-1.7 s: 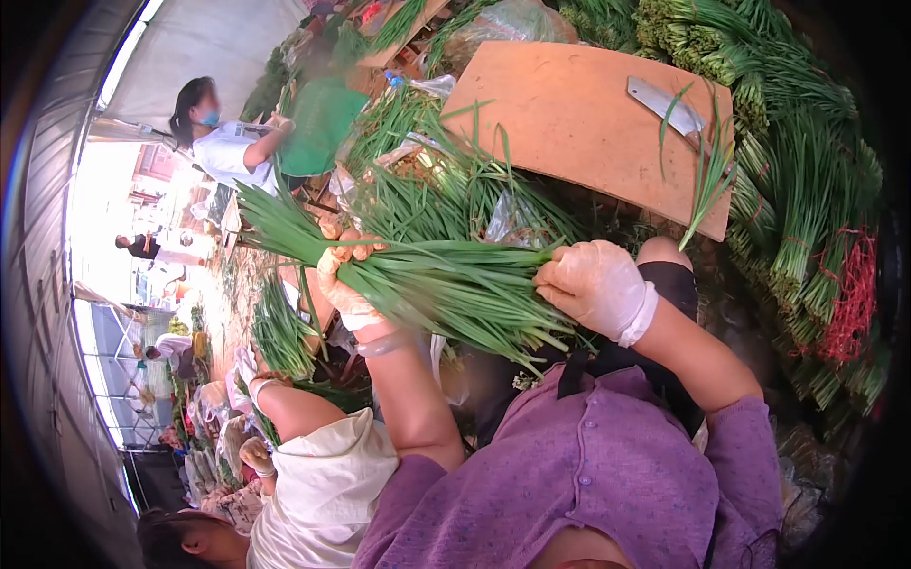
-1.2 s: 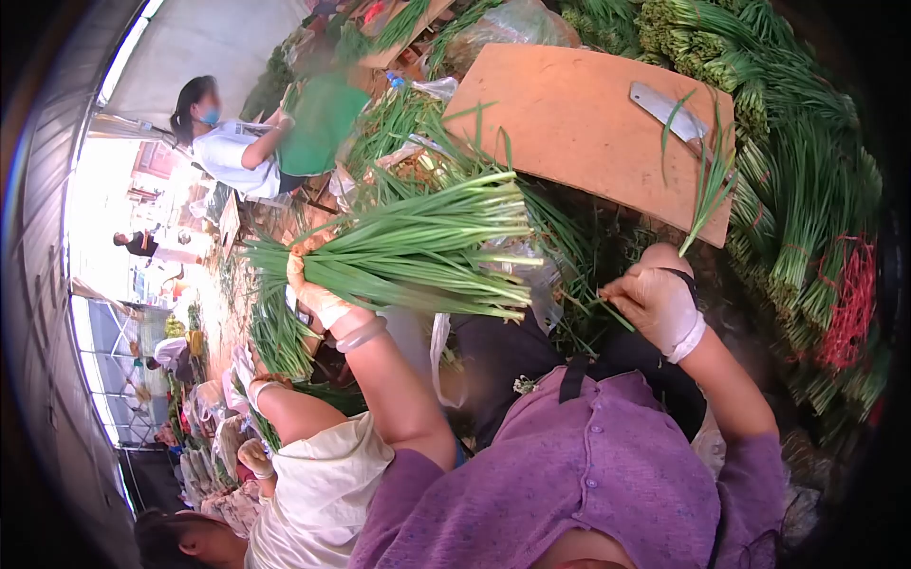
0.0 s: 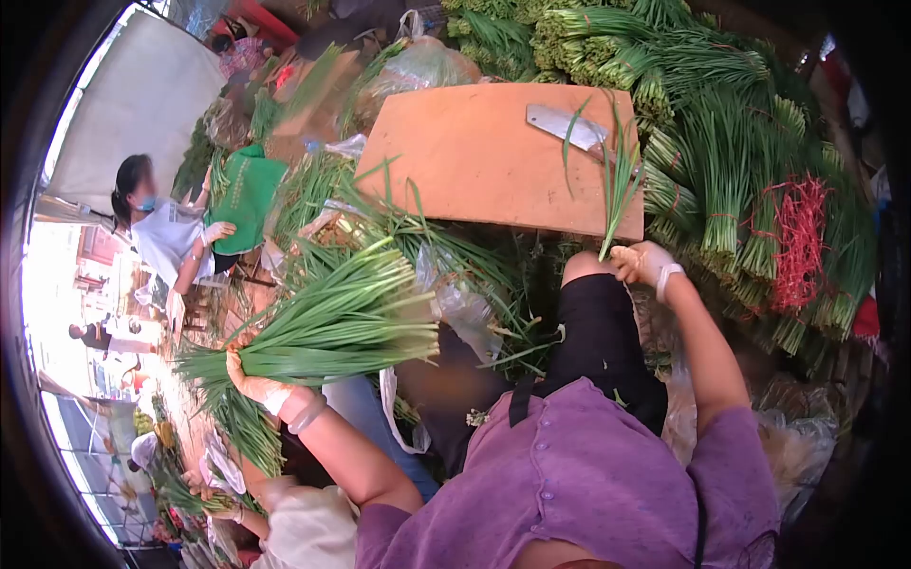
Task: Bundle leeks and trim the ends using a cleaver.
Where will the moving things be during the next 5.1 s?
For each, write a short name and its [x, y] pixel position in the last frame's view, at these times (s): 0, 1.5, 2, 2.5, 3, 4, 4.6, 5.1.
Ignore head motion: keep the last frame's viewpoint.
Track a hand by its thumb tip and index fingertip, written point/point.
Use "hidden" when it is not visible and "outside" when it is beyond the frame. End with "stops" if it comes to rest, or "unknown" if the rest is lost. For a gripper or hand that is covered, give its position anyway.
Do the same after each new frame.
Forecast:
bunch of cleaned leeks: [325, 330] [496, 167] [496, 167] [489, 160] [493, 156] [484, 154] [490, 158] [534, 155]
left hand: [230, 353]/[233, 339] [543, 241]/[549, 226] [527, 266]/[536, 246] [471, 225]/[475, 207] [449, 196]/[449, 177] [489, 219]/[477, 177] [483, 205]/[440, 170] [517, 198]/[497, 159]
right hand: [614, 253]/[617, 263] [543, 272]/[547, 279] [536, 302]/[538, 316] [554, 295]/[554, 302] [549, 291]/[548, 295] [491, 186]/[488, 186] [571, 165]/[585, 158] [575, 169]/[579, 149]

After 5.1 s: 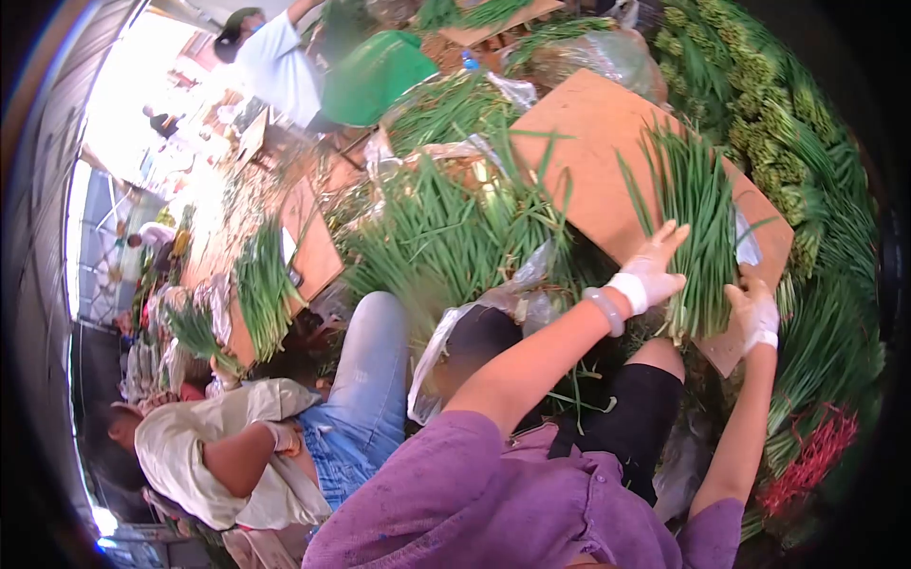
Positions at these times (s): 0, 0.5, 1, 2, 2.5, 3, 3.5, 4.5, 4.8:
bunch of untrimmed leeks: hidden hidden hidden [406, 301] [398, 298] [408, 308] [397, 306] [384, 353] [341, 362]
left hand: [672, 279]/[678, 227] [423, 298]/[400, 288] [436, 330]/[404, 319] [424, 357]/[427, 353] [422, 346]/[428, 332] [386, 340]/[383, 327] [412, 320]/[414, 311] [378, 389]/[401, 380] [331, 412]/[358, 387]
right hand: [730, 287]/[742, 268] [521, 267]/[517, 256] [481, 262]/[503, 249] [423, 351]/[443, 349] [414, 344]/[425, 342] [438, 332]/[446, 333] [431, 363]/[449, 326] [392, 442]/[399, 394] [444, 366]/[449, 345]

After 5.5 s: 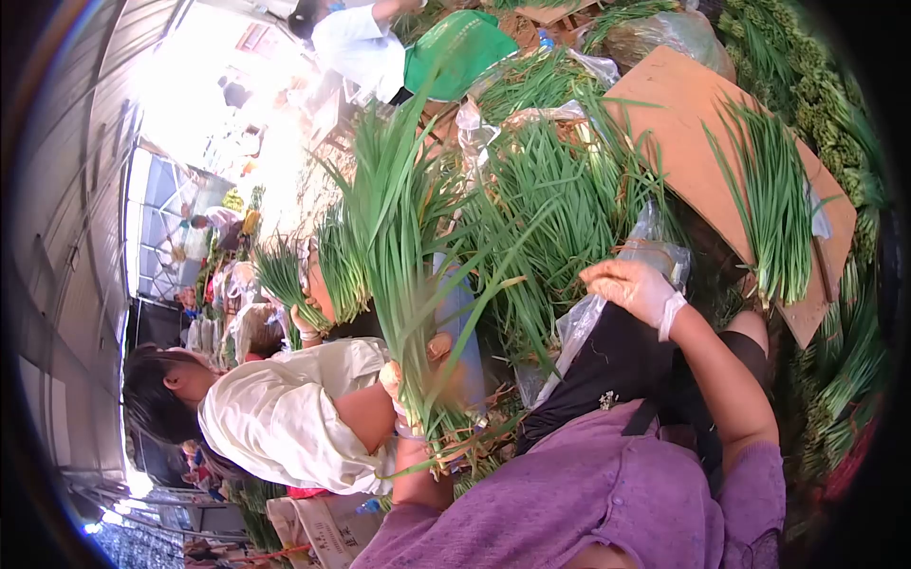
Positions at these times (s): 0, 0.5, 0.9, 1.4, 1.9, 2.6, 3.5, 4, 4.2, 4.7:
bunch of untrimmed leeks: [399, 270] [441, 291] [438, 321] [475, 292] [563, 259] [545, 258] [612, 271] [597, 257] [596, 261] [615, 278]
left hand: [390, 372]/[431, 325] [406, 405]/[460, 361] [430, 378]/[467, 355] [457, 332]/[490, 305] [543, 292]/[585, 272] [524, 321]/[562, 308] [561, 382]/[563, 334] [557, 383]/[558, 324] [557, 377]/[553, 321] unknown
right hand: [596, 284]/[588, 274] [536, 174]/[517, 189] [618, 35]/[604, 33] outside/[662, 18] [605, 300]/[595, 290] [615, 361]/[593, 343] [658, 197]/[664, 192] [504, 93]/[509, 113] outside unknown

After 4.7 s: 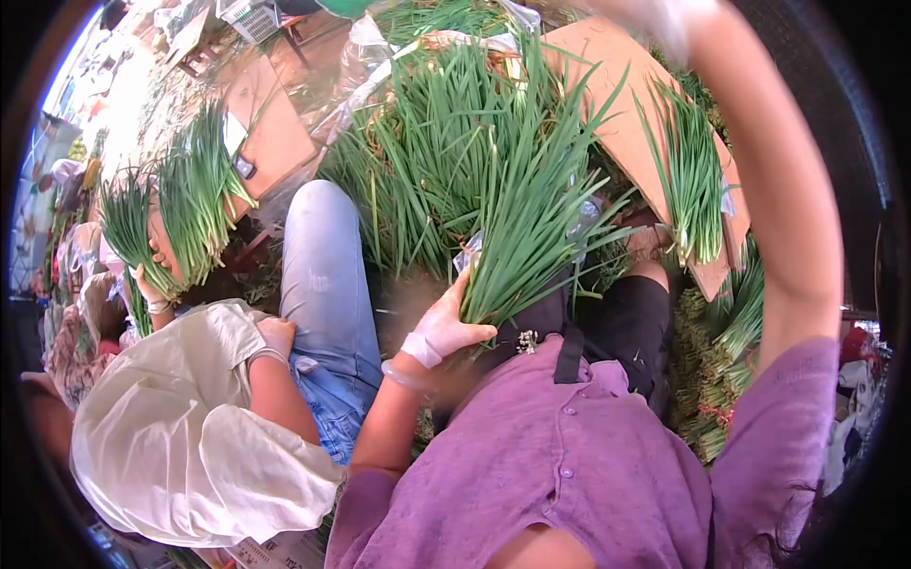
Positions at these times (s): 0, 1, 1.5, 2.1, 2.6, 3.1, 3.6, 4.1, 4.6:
bunch of untrimmed leeks: [560, 222] [600, 263] [526, 188] [424, 148] [466, 174] [401, 210] [349, 230] [404, 214] [441, 182]

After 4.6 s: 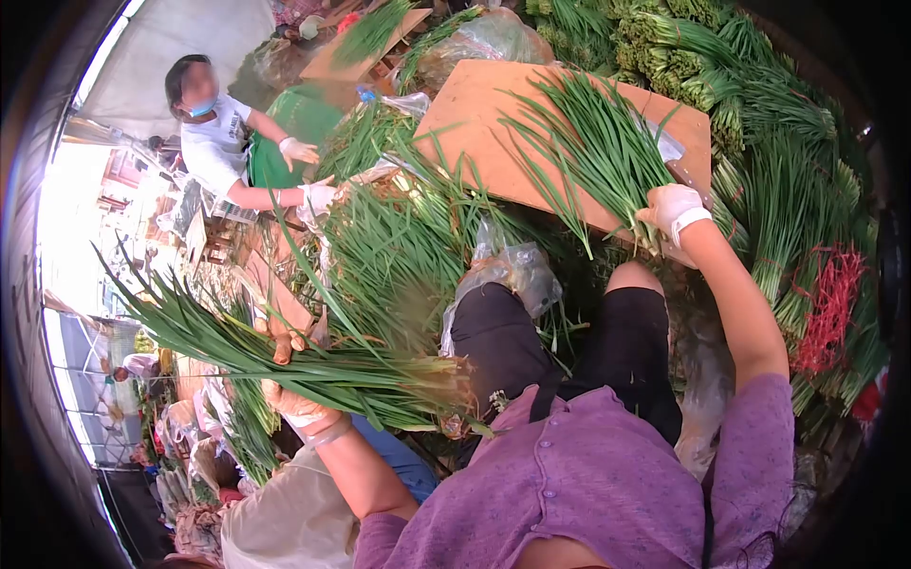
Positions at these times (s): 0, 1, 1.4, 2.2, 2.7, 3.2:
bunch of untrimmed leeks: [292, 363] [404, 24] [448, 49] [454, 53] [450, 314] [423, 336]
left hand: [275, 381]/[263, 324] [443, 50]/[434, 25] [503, 99]/[489, 63] [431, 179]/[394, 135] [376, 249]/[385, 226] [349, 333]/[352, 326]
right hand: [637, 219]/[651, 213] [369, 40]/outside [421, 62]/[429, 20] [407, 54]/[410, 46] [436, 216]/[419, 249] [604, 323]/[596, 336]

